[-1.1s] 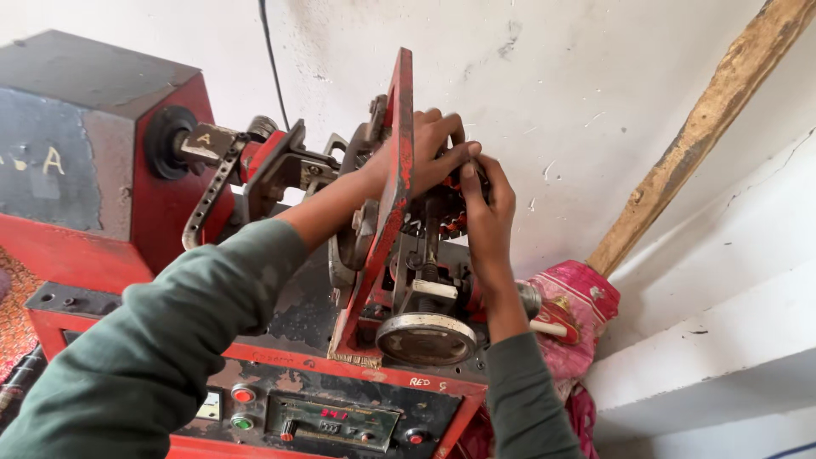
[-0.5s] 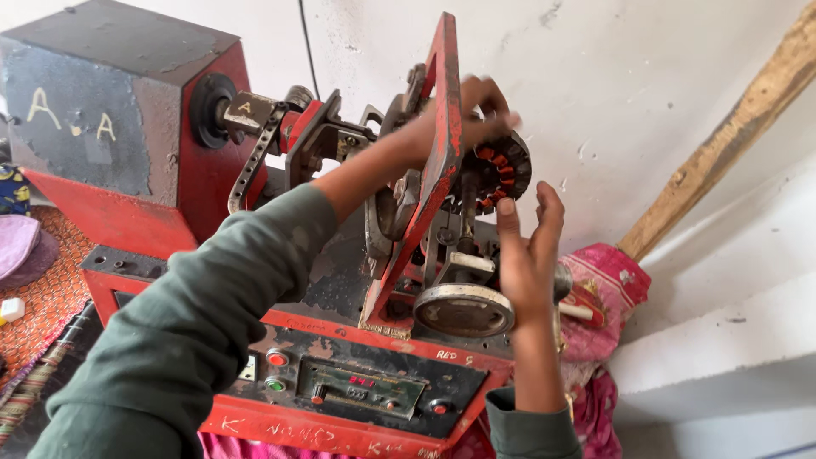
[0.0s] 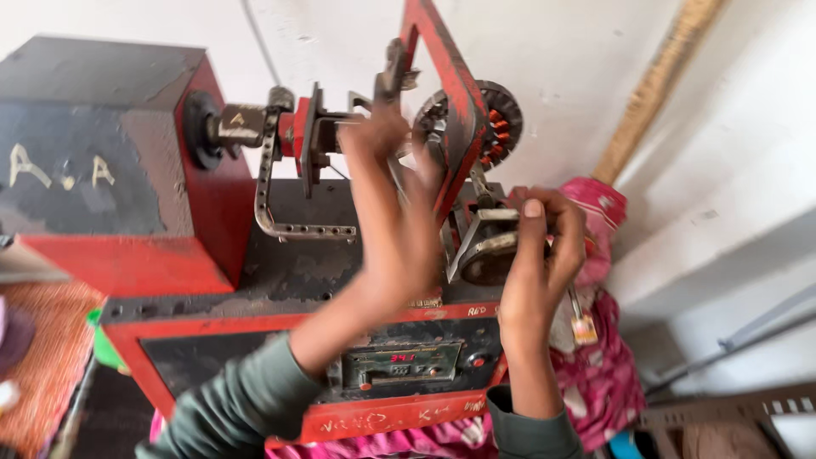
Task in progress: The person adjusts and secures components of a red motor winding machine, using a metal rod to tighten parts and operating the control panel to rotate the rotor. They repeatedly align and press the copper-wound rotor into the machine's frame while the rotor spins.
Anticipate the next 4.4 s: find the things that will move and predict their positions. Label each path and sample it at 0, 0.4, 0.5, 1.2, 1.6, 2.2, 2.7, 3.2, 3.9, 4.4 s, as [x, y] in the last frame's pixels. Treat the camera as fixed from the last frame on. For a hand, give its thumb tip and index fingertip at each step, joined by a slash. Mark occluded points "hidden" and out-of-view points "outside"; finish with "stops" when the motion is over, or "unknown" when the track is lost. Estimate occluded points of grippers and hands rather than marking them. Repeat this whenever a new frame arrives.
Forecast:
round metal handwheel: [500, 259] hidden hidden hidden hidden hidden [536, 244] [526, 243] [519, 248] [514, 248]
left hand: [438, 168]/[437, 139] [595, 239]/[588, 236] [589, 238]/[576, 235] [568, 252]/[537, 228] [569, 253]/[537, 232] [570, 239]/[544, 234] [566, 245]/[525, 231] [549, 245]/[524, 234] [527, 241]/[517, 234] [512, 243]/[508, 230]
right hand: [533, 215]/[524, 212] [593, 230]/[572, 213] [595, 228]/[568, 214] [552, 224]/[540, 232] [550, 229]/[552, 234] [577, 223]/[553, 247] [582, 216]/[557, 247] [574, 215]/[554, 249] [555, 210]/[548, 234] [554, 211]/[546, 222]

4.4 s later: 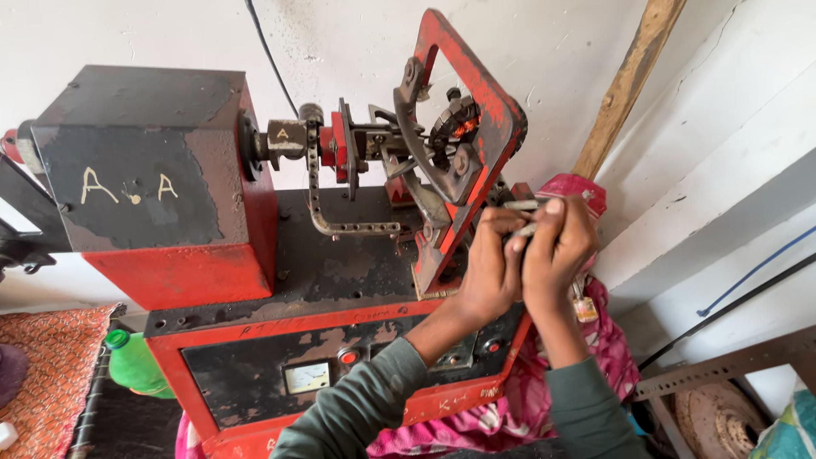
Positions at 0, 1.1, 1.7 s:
left hand: [521, 233]/[517, 222] [575, 234]/[549, 215] [569, 234]/[539, 218]

